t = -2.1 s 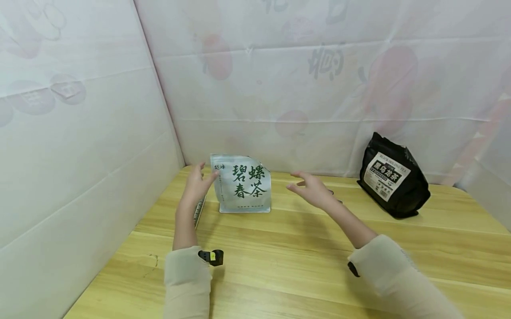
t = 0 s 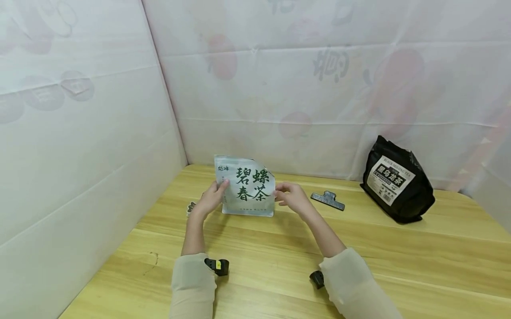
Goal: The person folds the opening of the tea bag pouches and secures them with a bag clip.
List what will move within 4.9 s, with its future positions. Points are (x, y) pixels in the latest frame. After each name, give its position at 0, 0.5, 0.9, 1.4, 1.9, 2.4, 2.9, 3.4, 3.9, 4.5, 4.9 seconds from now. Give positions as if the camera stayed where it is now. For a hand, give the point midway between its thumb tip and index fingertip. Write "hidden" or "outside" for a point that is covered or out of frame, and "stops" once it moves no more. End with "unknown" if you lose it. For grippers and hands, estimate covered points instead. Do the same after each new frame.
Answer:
pale tea pouch with green characters: (247, 187) (250, 189) (252, 190) (254, 192) stops
left hand: (232, 180) (235, 181) (237, 182) (241, 184) (243, 187) (240, 186) (229, 175) (250, 162) (278, 164) (274, 170) (272, 172)
right hand: (281, 192) (285, 195) (286, 197) (290, 200) (292, 202) (292, 200) (295, 196) (298, 177) (286, 176) (282, 178) (280, 182)

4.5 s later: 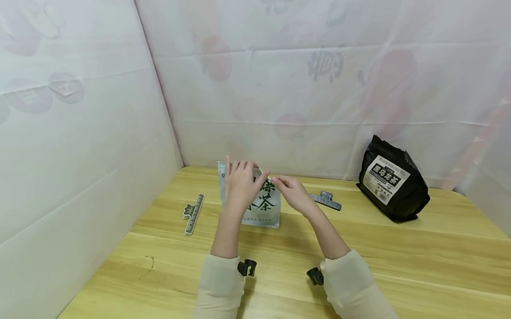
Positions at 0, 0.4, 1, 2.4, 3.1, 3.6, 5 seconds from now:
left hand: (271, 171) (269, 173) (271, 174) (273, 177) (273, 181) stops
right hand: (279, 179) (277, 182) (276, 183) (276, 184) (276, 187) stops

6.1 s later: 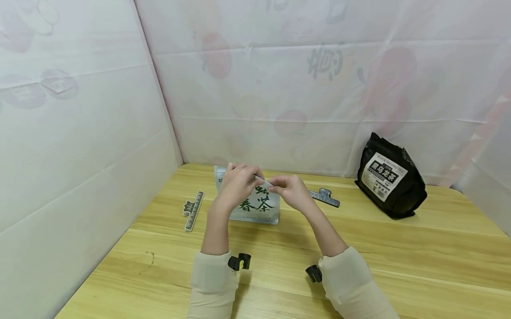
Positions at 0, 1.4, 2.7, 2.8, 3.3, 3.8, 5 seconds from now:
left hand: (271, 182) (268, 180) (266, 178) (266, 178) (267, 179) (266, 175) (265, 173)

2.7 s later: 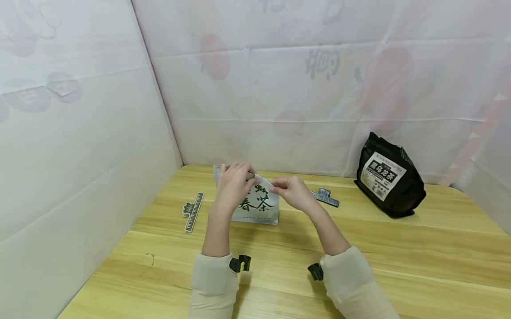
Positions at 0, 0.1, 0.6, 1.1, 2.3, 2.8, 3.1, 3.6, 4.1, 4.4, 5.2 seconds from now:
left hand: (265, 179) (265, 178) (266, 179) (264, 175) (264, 174) (265, 171) (265, 171) (265, 170) (263, 169) (245, 162) (197, 178)

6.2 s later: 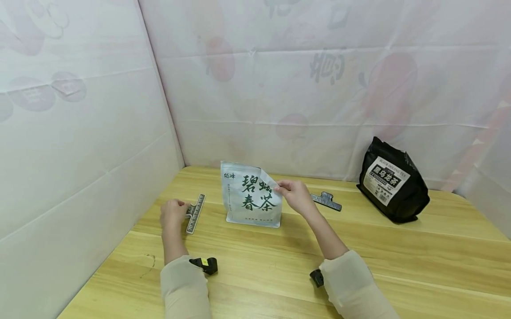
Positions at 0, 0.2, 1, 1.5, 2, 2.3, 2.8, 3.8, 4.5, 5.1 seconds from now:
metal bag clip: (194, 213) (194, 213) (194, 213) (196, 206) (198, 197) (200, 193) (204, 187) (209, 180) (214, 177) (218, 164)
left hand: (192, 206) (194, 210) (194, 208) (197, 202) (199, 193) (201, 188) (204, 183) (211, 175) (218, 171) (221, 159)

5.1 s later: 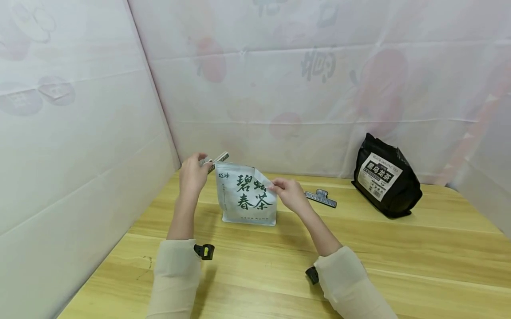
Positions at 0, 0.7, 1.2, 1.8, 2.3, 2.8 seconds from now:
metal bag clip: (211, 165) (209, 151) (219, 149) (240, 158) (253, 157) (258, 162)
left hand: (215, 159) (212, 144) (223, 143) (244, 152) (259, 152) (264, 160)

